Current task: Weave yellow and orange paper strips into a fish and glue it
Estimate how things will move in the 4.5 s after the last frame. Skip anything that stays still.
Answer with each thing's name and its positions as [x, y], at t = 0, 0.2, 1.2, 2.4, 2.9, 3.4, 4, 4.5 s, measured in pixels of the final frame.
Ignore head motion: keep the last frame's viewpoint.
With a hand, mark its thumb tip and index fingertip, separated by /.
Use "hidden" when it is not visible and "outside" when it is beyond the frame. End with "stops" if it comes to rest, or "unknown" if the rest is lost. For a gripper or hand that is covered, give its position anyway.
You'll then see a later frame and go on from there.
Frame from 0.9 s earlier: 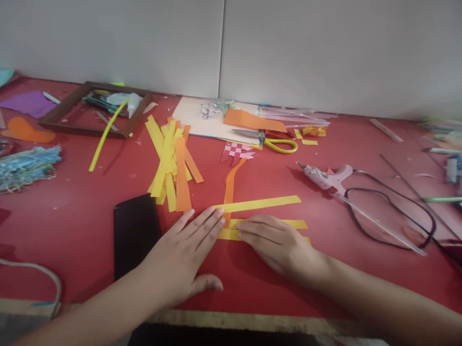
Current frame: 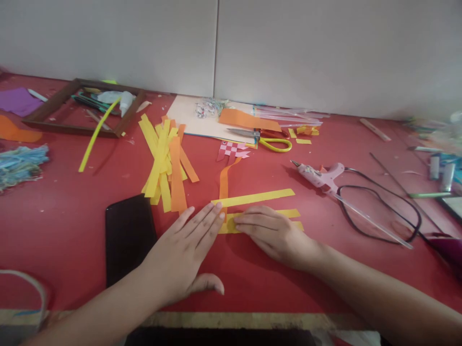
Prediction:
orange paper strip: [224, 185] [224, 185] [224, 185] [224, 185] [224, 185] [224, 185] [223, 190] [224, 202]
right hand: [252, 233]/[235, 231] [252, 233]/[232, 231] [253, 215]/[239, 210] [235, 237]/[241, 244] [235, 239]/[226, 236] [234, 237]/[226, 233] [237, 240]/[227, 236] [246, 260]/[229, 253]

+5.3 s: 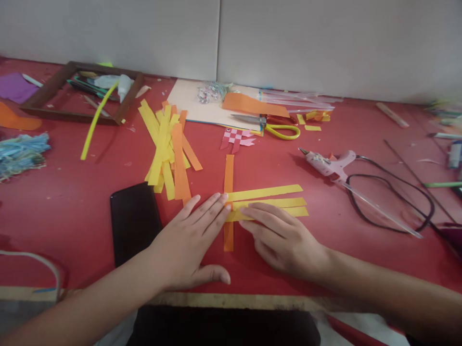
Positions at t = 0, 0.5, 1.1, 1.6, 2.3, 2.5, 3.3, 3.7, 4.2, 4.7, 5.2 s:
orange paper strip: [229, 203] [229, 202] [229, 203] [228, 202] [224, 201] [225, 202] [223, 194] [227, 197] [226, 202] stops
right hand: [258, 236]/[241, 228] [248, 260]/[229, 245] [250, 259]/[231, 245] [250, 259]/[231, 245] [245, 260]/[228, 245] [245, 239]/[234, 230] [217, 180]/[222, 183] [235, 188]/[232, 165] [239, 211]/[228, 209] [237, 218]/[226, 215] [245, 196]/[239, 182]

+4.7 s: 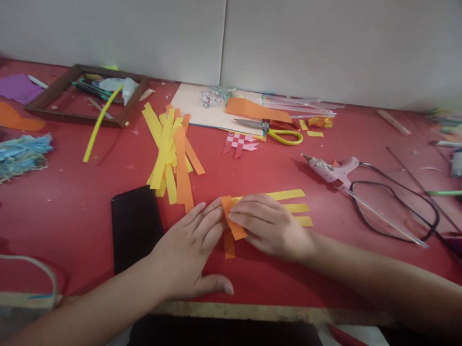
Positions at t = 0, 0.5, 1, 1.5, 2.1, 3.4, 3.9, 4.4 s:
yellow paper strip: [273, 195] [273, 195] [261, 197] [261, 197] [261, 197] [257, 198] stops
yellow paper strip: [296, 208] [296, 208] [261, 209] [262, 210] [261, 209] [247, 212] [250, 210] [258, 210]
yellow paper strip: [304, 221] [304, 221] [304, 221] [260, 221] [260, 220] [251, 221] stops
orange paper strip: [228, 208] [227, 209] [227, 209] [227, 209] [227, 209] [229, 209] [233, 209] [243, 209]
left hand: [233, 301]/[226, 221] [234, 301]/[227, 221] [235, 302]/[226, 220] [236, 297]/[227, 219] [217, 232]/[225, 217] [232, 255]/[231, 219] stops
right hand: [241, 224]/[229, 220] [248, 201]/[242, 187] [243, 217]/[235, 216] [239, 222]/[231, 218] [240, 221]/[231, 218] [232, 236]/[225, 189] [236, 239]/[229, 188] [245, 238]/[240, 189]

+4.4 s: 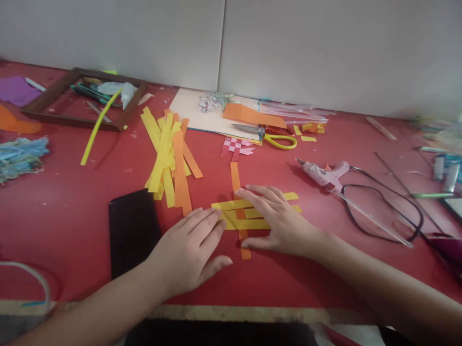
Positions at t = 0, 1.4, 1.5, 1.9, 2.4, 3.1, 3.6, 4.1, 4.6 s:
orange paper strip: [240, 212] [231, 212] stops
left hand: [230, 258]/[225, 224] [226, 217]/[230, 207] [227, 216]/[229, 209] [224, 218]/[227, 209] [226, 220]/[227, 210] [222, 222]/[230, 210] [219, 222]/[230, 211] [220, 223]/[230, 213] [222, 220]/[231, 214]
right hand: [242, 241]/[238, 192] [251, 223]/[239, 216] [251, 221]/[240, 217] stops

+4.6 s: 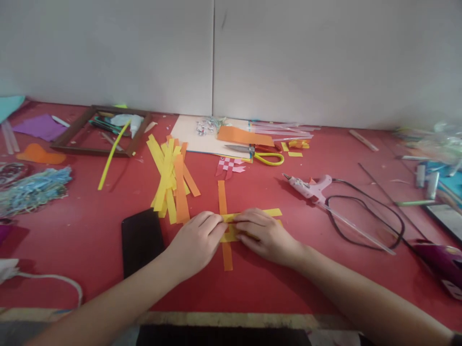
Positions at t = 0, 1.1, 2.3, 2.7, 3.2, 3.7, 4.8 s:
orange paper strip: [180, 189] [180, 189] [180, 189] [181, 192] [175, 179] [167, 174] [248, 213]
left hand: [218, 233]/[225, 228] [222, 233]/[227, 225] [210, 208]/[212, 205] [186, 185]/[175, 184] [170, 181]/[169, 182] [171, 170]/[162, 168] [263, 205]/[260, 212]
right hand: [241, 233]/[234, 231] [244, 226]/[243, 229] [264, 197]/[263, 206] [265, 198]/[263, 207] [264, 197]/[263, 206] [265, 197]/[264, 205] [256, 194]/[259, 206]

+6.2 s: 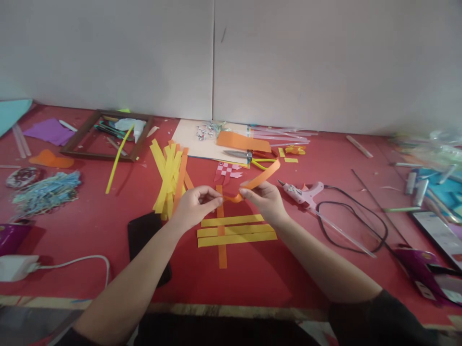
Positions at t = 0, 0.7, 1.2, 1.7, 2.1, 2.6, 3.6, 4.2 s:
yellow paper strip: [235, 220] [235, 220] [235, 220] [235, 219] [227, 220] [229, 205] [185, 196] [177, 197]
orange paper strip: [221, 228] [221, 228] [221, 228] [221, 228] [221, 228] [221, 228] [221, 228] [213, 192]
orange paper strip: [249, 187] [252, 186] [259, 186] [247, 188] [247, 188] [247, 188] [238, 194] [192, 152]
left hand: [224, 200]/[221, 201] [225, 199]/[214, 203] [213, 203]/[207, 206] [212, 224]/[203, 223] [219, 224]/[208, 224] [215, 210]/[213, 207] [159, 174]/[166, 196] [150, 173]/[165, 198]
right hand: [241, 190]/[242, 187] [239, 187]/[243, 181] [248, 187]/[254, 176] [246, 196]/[254, 202] [235, 218]/[234, 216] [241, 208]/[232, 193] [241, 189]/[239, 192] [197, 148]/[197, 147]

